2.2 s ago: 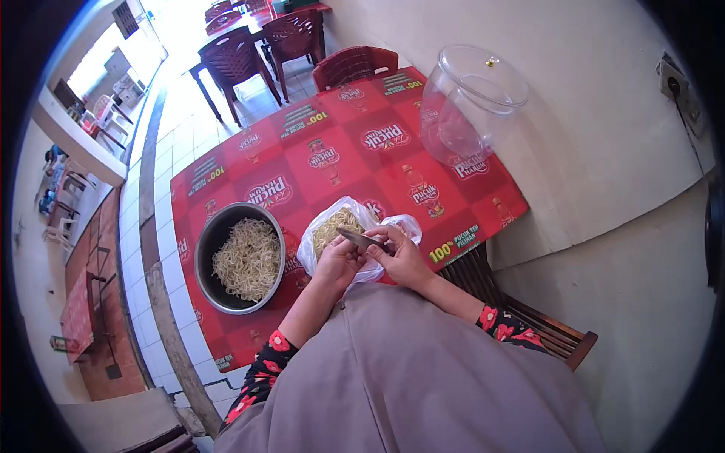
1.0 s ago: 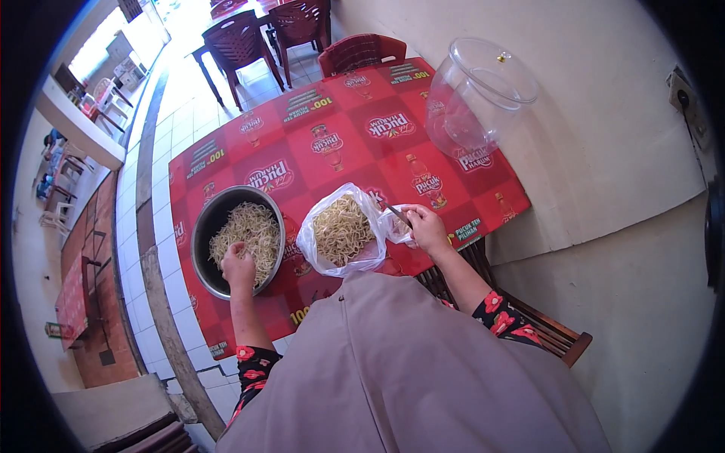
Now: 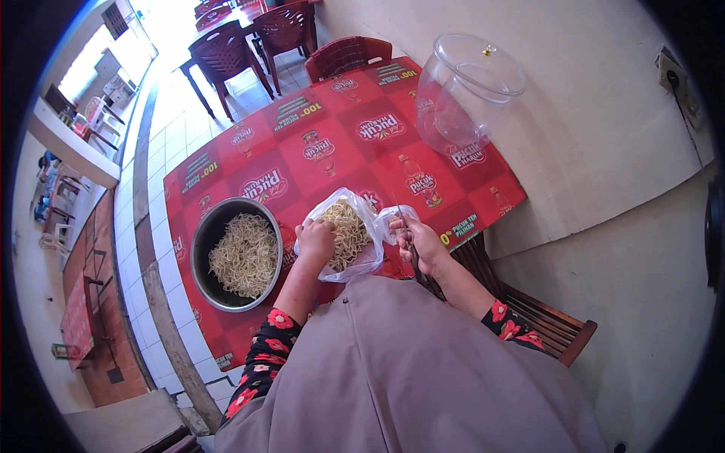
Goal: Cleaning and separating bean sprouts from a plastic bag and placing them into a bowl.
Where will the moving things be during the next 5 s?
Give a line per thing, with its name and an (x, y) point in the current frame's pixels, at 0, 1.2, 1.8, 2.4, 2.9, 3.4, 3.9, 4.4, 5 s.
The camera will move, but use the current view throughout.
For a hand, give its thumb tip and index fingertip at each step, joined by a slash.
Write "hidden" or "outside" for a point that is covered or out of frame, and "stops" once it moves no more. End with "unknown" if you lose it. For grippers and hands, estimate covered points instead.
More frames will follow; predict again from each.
small kitchen knife: (409, 240) (373, 241) (383, 225) (411, 235) (408, 229) (376, 235) (364, 238) (390, 221) (405, 227)
bean sprout: hidden (357, 231) (367, 236) (226, 264) hidden hidden hidden hidden hidden
bean sprout: hidden hidden hidden hidden hidden (336, 231) (362, 242) (336, 237) hidden
left hand: (336, 237)/(334, 235) (355, 237)/(351, 238) (365, 240)/(363, 239) (234, 271)/(229, 266) (320, 238)/(316, 235) (334, 235)/(329, 233) (365, 242)/(361, 238) (334, 242)/(329, 237) (253, 255)/(246, 254)
right hand: (407, 214)/(395, 228) (371, 238)/(364, 230) (387, 226)/(386, 223) (405, 212)/(402, 217) (399, 231)/(400, 228) (378, 232)/(370, 228) (372, 243)/(370, 237) (396, 222)/(394, 219) (405, 212)/(398, 216)

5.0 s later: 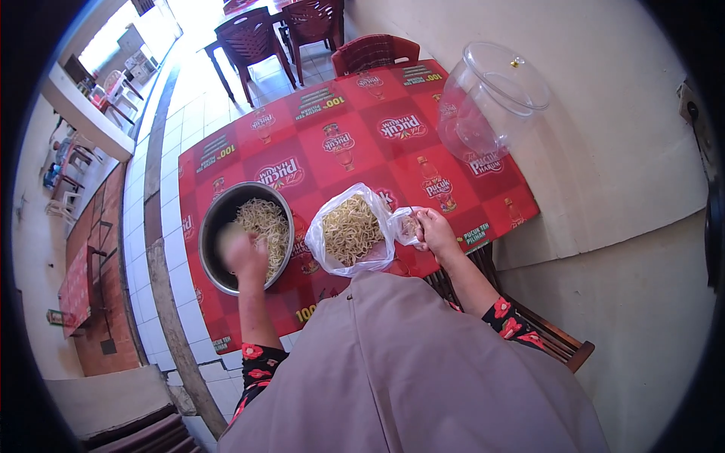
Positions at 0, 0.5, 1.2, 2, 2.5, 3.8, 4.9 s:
small kitchen knife: (418, 228) (406, 223) (371, 237) (411, 221) (413, 225) (382, 231) (402, 219)
bean sprout: hidden hidden (369, 239) (291, 235) hidden hidden hidden
left hand: (264, 241)/(257, 239) (334, 233)/(328, 228) (366, 237)/(370, 237) (288, 240)/(285, 238) (297, 236)/(295, 228) (359, 225)/(359, 211) (374, 237)/(370, 222)
right hand: (420, 213)/(412, 216) (413, 223)/(405, 232) (379, 241)/(372, 231) (412, 216)/(410, 215) (413, 215)/(411, 221) (388, 231)/(383, 229) (409, 220)/(406, 221)

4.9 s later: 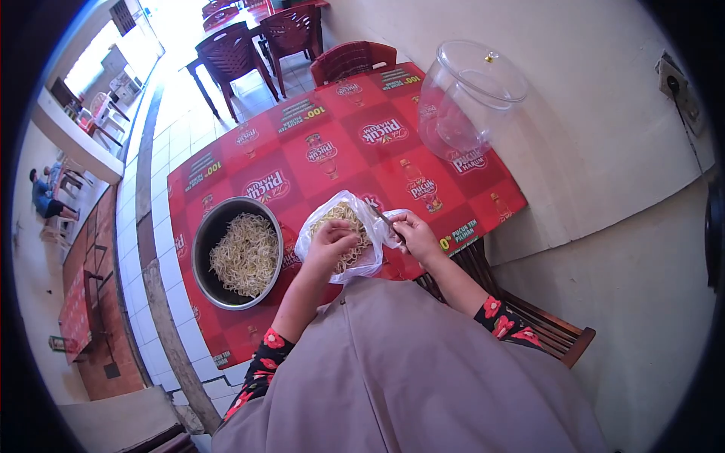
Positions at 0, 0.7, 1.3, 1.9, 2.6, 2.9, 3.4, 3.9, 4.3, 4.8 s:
small kitchen knife: (387, 222) (393, 229) (384, 230) (361, 236) (385, 224) (401, 223) (407, 239) (406, 240) (370, 244) (374, 247)
bean sprout: hidden hidden (334, 235) (362, 239) (348, 238) (267, 255) hidden hidden hidden hidden
bean sprout: hidden hidden hidden hidden hidden hidden hidden (330, 234) (343, 237) (364, 240)
left hand: (360, 243)/(356, 228) (310, 245)/(310, 239) (330, 242)/(325, 239) (362, 241)/(360, 243) (347, 245)/(343, 243) (270, 257)/(265, 259) (319, 244)/(315, 238) (327, 238)/(321, 240) (337, 241)/(334, 242) (364, 241)/(362, 242)
right hand: (395, 223)/(392, 224) (396, 220)/(388, 226) (390, 226)/(382, 233) (370, 240)/(366, 232) (391, 224)/(391, 226) (404, 215)/(399, 219) (405, 211)/(394, 225) (403, 218)/(394, 234) (368, 243)/(361, 238) (375, 242)/(370, 237)

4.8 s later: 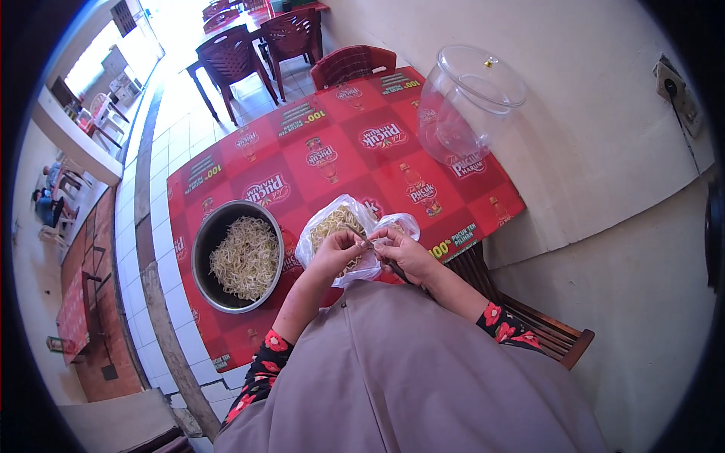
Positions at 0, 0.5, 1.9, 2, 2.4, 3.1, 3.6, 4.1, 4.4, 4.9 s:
small kitchen knife: (375, 250) (372, 241) (396, 230) (395, 230) (391, 231) (385, 234) (387, 235) (362, 239) (362, 238) (394, 231)
bean sprout: hidden hidden hidden hidden hidden (334, 241) (335, 238) (352, 232) (356, 236) (311, 238)
left hand: (365, 245)/(363, 246) (372, 242)/(365, 237) (327, 252)/(325, 244) (335, 251)/(333, 246) (339, 251)/(339, 248) (328, 244)/(326, 243) (332, 241)/(328, 236) (353, 238)/(345, 223) (362, 240)/(355, 225) (311, 242)/(306, 234)
right hand: (376, 245)/(371, 241) (381, 244)/(377, 242) (400, 227)/(398, 232) (399, 229)/(397, 235) (398, 233)/(394, 239) (390, 233)/(386, 239) (391, 233)/(385, 240) (370, 242)/(366, 236) (373, 242)/(371, 238) (398, 229)/(394, 229)

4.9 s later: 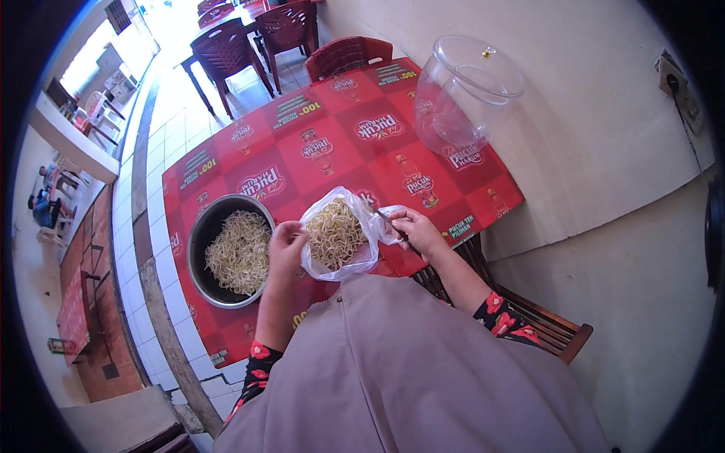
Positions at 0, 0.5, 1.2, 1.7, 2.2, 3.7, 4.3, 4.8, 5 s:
small kitchen knife: (390, 223) (395, 219) (402, 216) (400, 248) (360, 234) (384, 218) (371, 227) (361, 234) (363, 232)
bean sprout: hidden hidden hidden (333, 238) (358, 236) hidden hidden hidden hidden
bean sprout: hidden hidden hidden hidden hidden hidden (341, 229) (358, 239) (361, 239)
left hand: (306, 235)/(301, 227) (255, 262)/(244, 253) (331, 251)/(331, 246) (333, 243)/(328, 240) (360, 237)/(359, 234) (332, 253)/(333, 248) (337, 230)/(339, 227) (356, 232)/(360, 228) (362, 235)/(367, 230)
right hand: (394, 221)/(391, 221) (396, 211)/(394, 223) (393, 231)/(398, 227) (392, 224)/(385, 235) (370, 243)/(362, 230) (394, 221)/(392, 228) (377, 230)/(373, 230) (371, 241)/(367, 225) (374, 239)/(370, 231)

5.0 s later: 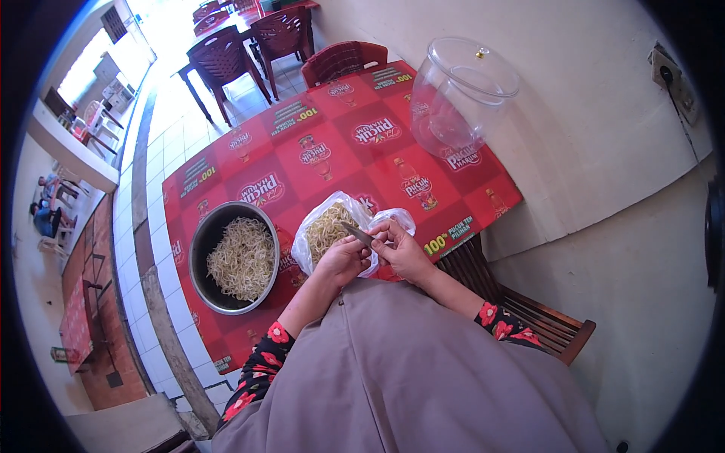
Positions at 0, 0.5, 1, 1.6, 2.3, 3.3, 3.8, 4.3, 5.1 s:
small kitchen knife: (362, 237) (383, 227) (396, 225) (391, 229) (358, 241) (386, 227) (408, 229) (406, 233) (350, 245)
bean sprout: (361, 243) (337, 237) (229, 267) hidden hidden hidden hidden hidden hidden
bean sprout: hidden hidden hidden hidden (358, 244) (287, 248) hidden hidden hidden
left hand: (362, 239)/(367, 235) (332, 240)/(336, 237) (245, 271)/(241, 262) (327, 249)/(324, 248) (356, 247)/(360, 245) (284, 252)/(282, 252) (272, 257)/(268, 248) (319, 250)/(318, 248) (353, 250)/(338, 220)
right hand: (373, 243)/(370, 235) (390, 229)/(389, 226) (400, 219)/(394, 224) (397, 226)/(393, 235) (366, 246)/(364, 239) (395, 224)/(391, 227) (409, 209)/(396, 224) (409, 218)/(396, 233) (363, 252)/(355, 241)

